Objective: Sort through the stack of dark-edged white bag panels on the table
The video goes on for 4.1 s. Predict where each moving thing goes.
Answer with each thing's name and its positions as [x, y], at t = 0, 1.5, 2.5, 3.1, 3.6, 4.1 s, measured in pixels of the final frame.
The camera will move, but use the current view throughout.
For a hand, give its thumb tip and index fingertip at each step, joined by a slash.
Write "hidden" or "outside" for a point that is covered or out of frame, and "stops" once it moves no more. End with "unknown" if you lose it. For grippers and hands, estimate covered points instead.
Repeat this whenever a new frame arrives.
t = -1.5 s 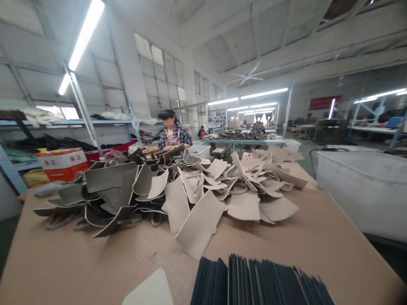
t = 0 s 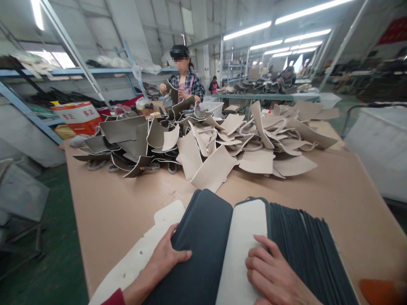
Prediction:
large stack of dark-edged white panels: [289, 258] [286, 267] [289, 266] [289, 271] [289, 271] [298, 271]
small bundle of dark-edged white panels: [197, 250] [179, 233] [214, 244] [210, 246] [210, 247] [212, 250]
left hand: [191, 251]/[182, 225] [189, 247]/[191, 260] [215, 268]/[223, 274] [199, 261]/[234, 267] [207, 264]/[229, 269] [207, 269]/[222, 272]
right hand: outside/[253, 293] [250, 276]/[241, 280] [248, 278]/[239, 262] [237, 286]/[229, 281] [232, 283]/[226, 277] [243, 292]/[247, 295]

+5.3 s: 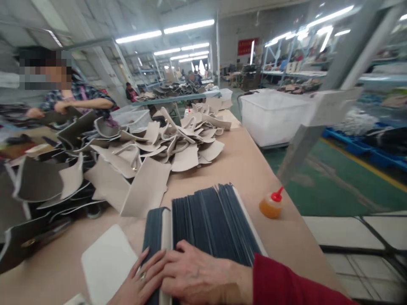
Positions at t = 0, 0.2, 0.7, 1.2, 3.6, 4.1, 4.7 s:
large stack of dark-edged white panels: [213, 241] [214, 243] [212, 236] [211, 240] [203, 249] [201, 253] [196, 260]
small bundle of dark-edged white panels: [156, 258] [158, 273] [149, 276] hidden hidden hidden hidden
left hand: [150, 294]/[174, 268] outside/[175, 267] [151, 283]/[157, 286] unknown
right hand: [172, 302]/[169, 290] [173, 300]/[170, 293] [183, 288]/[178, 287] [187, 281]/[177, 291] [249, 233]/[244, 231] unknown

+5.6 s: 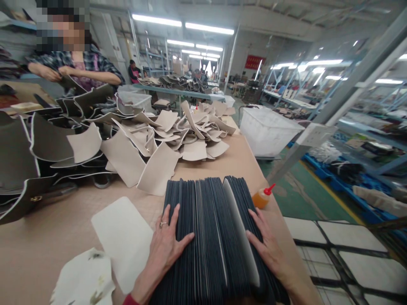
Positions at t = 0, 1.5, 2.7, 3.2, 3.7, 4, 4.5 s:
large stack of dark-edged white panels: [213, 241] [205, 243] [204, 242] [205, 242] [205, 243] [203, 242] [202, 238]
left hand: [188, 230]/[176, 206] [187, 235]/[178, 206] [195, 227]/[185, 206] unknown
right hand: [250, 230]/[250, 213] [230, 237]/[238, 216] [224, 240]/[233, 218] [227, 237]/[233, 218] [230, 238]/[233, 219] [242, 234]/[245, 216] [242, 234]/[250, 219]

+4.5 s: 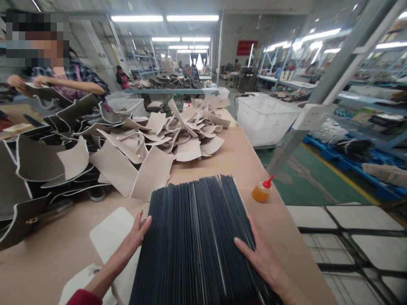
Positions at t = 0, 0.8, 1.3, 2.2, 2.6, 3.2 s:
left hand: [150, 214]/[143, 211] [236, 259]/[238, 231] [232, 257]/[234, 235] [233, 258]/[239, 235] [237, 256]/[240, 230] [245, 252]/[247, 226]
right hand: [240, 236]/[249, 217] [243, 233]/[250, 216] [239, 236]/[248, 215] [255, 229]/[262, 209] [250, 234]/[261, 210] [244, 244]/[256, 213]

